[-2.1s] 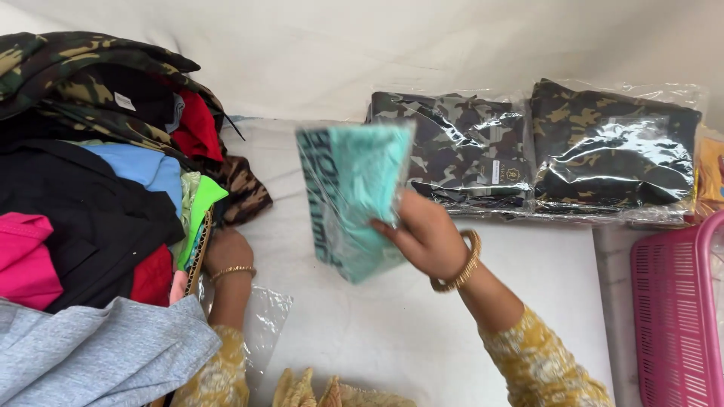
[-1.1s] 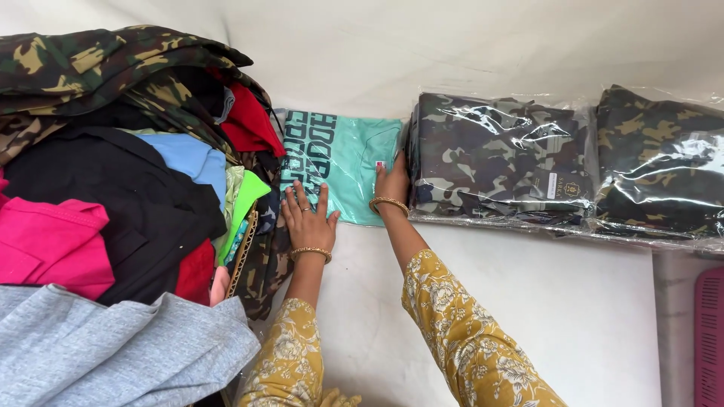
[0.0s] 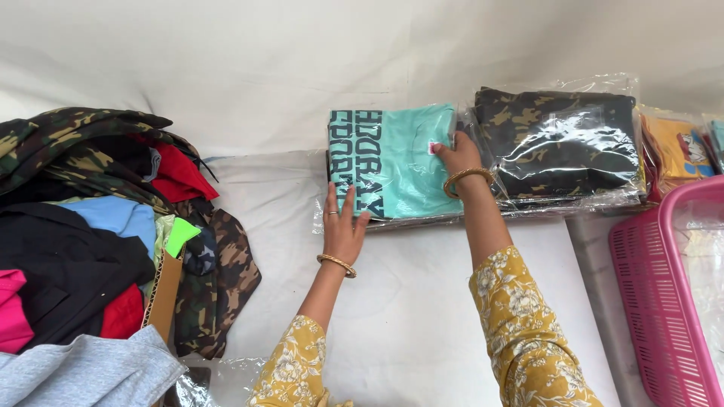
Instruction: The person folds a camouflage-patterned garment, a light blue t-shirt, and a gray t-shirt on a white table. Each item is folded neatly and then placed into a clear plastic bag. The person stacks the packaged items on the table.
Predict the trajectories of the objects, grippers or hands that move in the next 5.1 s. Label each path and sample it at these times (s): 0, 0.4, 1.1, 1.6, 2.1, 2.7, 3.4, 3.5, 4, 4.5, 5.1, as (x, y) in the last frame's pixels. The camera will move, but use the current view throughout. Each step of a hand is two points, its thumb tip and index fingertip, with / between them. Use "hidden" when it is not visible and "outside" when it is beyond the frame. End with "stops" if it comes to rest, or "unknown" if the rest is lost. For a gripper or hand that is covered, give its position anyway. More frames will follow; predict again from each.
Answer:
bagged turquoise t-shirt: (394, 163) (255, 180) (261, 199) (258, 199) (277, 200) stops
gray printed t-shirt: (90, 375) (90, 375) (90, 375) (90, 375) (90, 375) (90, 375) (90, 375) (90, 375) outside outside outside
left hand: (369, 213)/(352, 186) (232, 227)/(216, 210) (228, 236)/(210, 219) (250, 234)/(227, 217) (347, 196)/(328, 175) (340, 329)/(332, 300) outside/(305, 379) outside/(298, 383) outside outside outside
right hand: (435, 146)/(445, 139) (287, 170)/(297, 155) (300, 192)/(313, 163) (272, 229)/(285, 198) (437, 169)/(447, 143) (547, 173)/(561, 147) (504, 269)/(513, 244) (487, 293)/(492, 267) outside/(430, 386) (439, 395)/(435, 366) (542, 405)/(531, 392)

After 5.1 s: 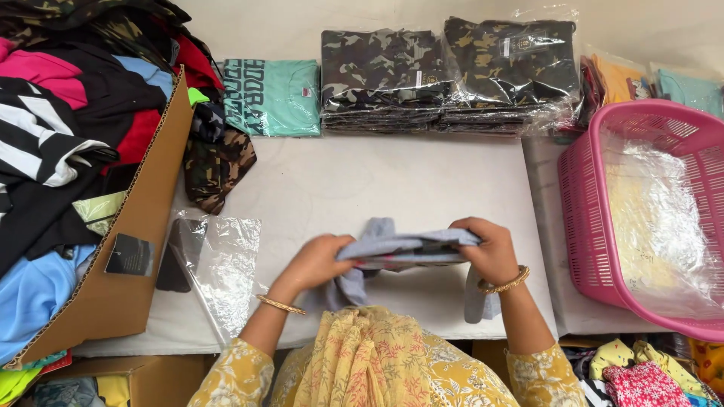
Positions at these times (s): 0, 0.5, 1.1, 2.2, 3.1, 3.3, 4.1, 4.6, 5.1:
gray printed t-shirt: (402, 251) (364, 230) (381, 199) (389, 210) (391, 246) (387, 235) (373, 215) (385, 226) (380, 219)
left hand: (348, 260)/(355, 245) (284, 231)/(272, 213) (282, 150)/(281, 145) (289, 265)/(281, 236) (319, 188)/(314, 180) (287, 165)/(288, 159) (292, 254)/(285, 226) (275, 320)/(283, 307) (279, 264)/(284, 260)
right hand: (460, 238)/(452, 226) (442, 234)/(449, 223) (512, 176)/(508, 177) (487, 254)/(500, 247) (475, 193)/(485, 187) (489, 178)/(494, 176) (471, 239)/(478, 221) (489, 305)/(485, 299) (492, 270)/(491, 266)

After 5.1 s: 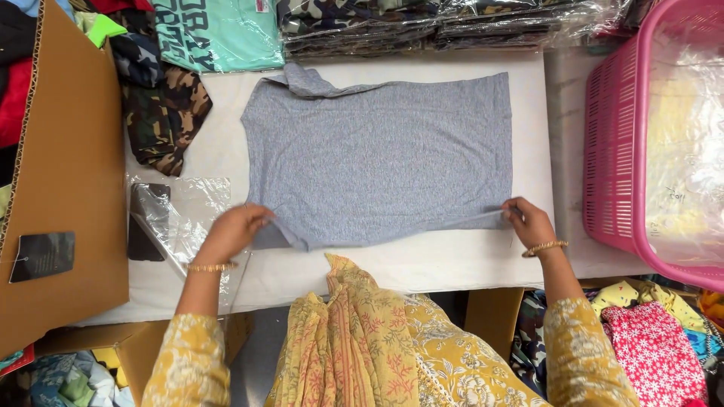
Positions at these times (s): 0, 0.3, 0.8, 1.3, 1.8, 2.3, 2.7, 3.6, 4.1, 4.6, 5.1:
gray printed t-shirt: (379, 161) (384, 152) (384, 157) (384, 153) (384, 177) (384, 173) (379, 175) (386, 161) (382, 172) (385, 180) (381, 187)
left hand: (268, 222)/(273, 217) (254, 171)/(244, 156) (265, 231)/(256, 219) (255, 211)/(253, 214) (280, 234)/(272, 215) (292, 225)/(271, 202) (336, 218)/(328, 190) (283, 89)/(269, 67) (256, 126)/(251, 120) (250, 169)/(250, 166) (244, 145)/(246, 147)
right hand: (506, 213)/(505, 207) (504, 188)/(508, 177) (507, 213)/(522, 210) (511, 205)/(521, 206) (491, 219)/(512, 205) (482, 211)/(503, 189) (389, 222)/(395, 193) (490, 94)/(498, 74) (511, 121)/(513, 119) (514, 153)/(513, 145) (502, 145)/(518, 127)

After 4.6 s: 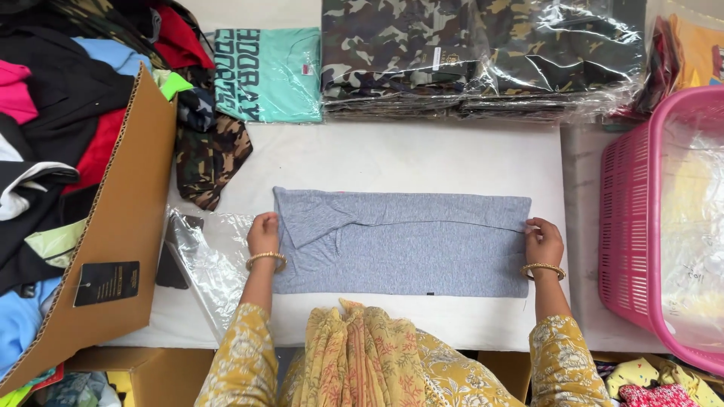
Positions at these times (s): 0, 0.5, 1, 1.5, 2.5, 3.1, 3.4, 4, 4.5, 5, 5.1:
gray printed t-shirt: (402, 243) (397, 249) (398, 244) (402, 250) (407, 243) (403, 249) (393, 251) (379, 254) (375, 249) (363, 246) (349, 248)
left hand: (274, 219)/(274, 216) (271, 196)/(272, 198) (336, 209)/(327, 184) (312, 226)/(307, 207) (366, 271)/(364, 245) (407, 283)/(419, 261) (499, 326)/(520, 313) (512, 316)/(510, 304) (499, 304)/(507, 297) (449, 283)/(435, 282) (390, 275)/(379, 276)
right hand: (528, 231)/(527, 222) (517, 221)/(532, 205) (469, 218)/(486, 195) (457, 246)/(469, 223) (413, 250)/(417, 224) (559, 235)/(567, 223) (530, 214)/(534, 195) (493, 208)/(501, 202) (513, 207)/(497, 202) (455, 191)/(449, 185) (407, 187)/(402, 182)

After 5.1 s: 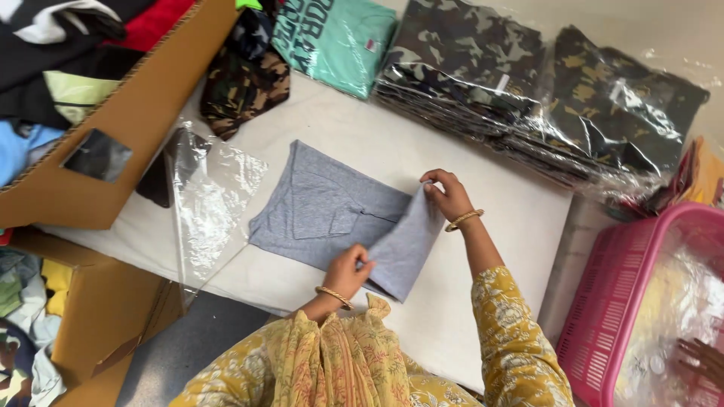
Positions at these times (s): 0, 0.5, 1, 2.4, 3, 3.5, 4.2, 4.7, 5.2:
gray printed t-shirt: (345, 222) (324, 212) (364, 184) (443, 209) (400, 221) (396, 217) stops
left hand: (374, 264)/(362, 261) (256, 225)/(245, 220) (296, 175)/(295, 166) (403, 169)/(410, 165) (331, 262)/(344, 260) (328, 271)/(340, 266) (399, 196)/(398, 167) (391, 188)/(396, 162) (391, 195)/(391, 164)
right hand: (425, 187)/(422, 180) (303, 143)/(301, 134) (431, 145)/(430, 134) (525, 226)/(528, 219) (440, 306)/(435, 296) (592, 374)/(616, 362) (649, 377)/(647, 374) (398, 188)/(417, 165) (407, 193)/(429, 175)

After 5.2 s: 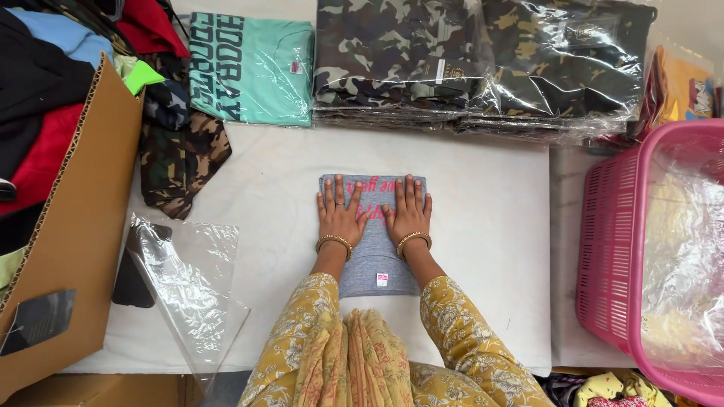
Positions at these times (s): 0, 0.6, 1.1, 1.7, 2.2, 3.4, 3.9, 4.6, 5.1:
gray printed t-shirt: (372, 234) (372, 234) (388, 210) (386, 217) (414, 236) (397, 220) (426, 234) (479, 243) (523, 253)
clear plastic bag: hidden hidden hidden outside (487, 241) (315, 211) (315, 211) (317, 215) (396, 215)
left hand: (369, 211)/(358, 181) (376, 251)/(371, 222) (347, 246)/(332, 223) (343, 255)/(327, 247) (353, 218)/(361, 203) (413, 280)/(412, 257) (396, 268)/(367, 250) (319, 295)/(322, 255) (386, 279)/(401, 264)
right hand: (384, 203)/(400, 178) (393, 246)/(407, 218) (632, 243)/(640, 237) (660, 277)/(656, 275) (566, 258)/(556, 253) (431, 234)/(452, 213) (459, 256)/(456, 234) (485, 242)/(482, 236) (525, 261)/(525, 250)

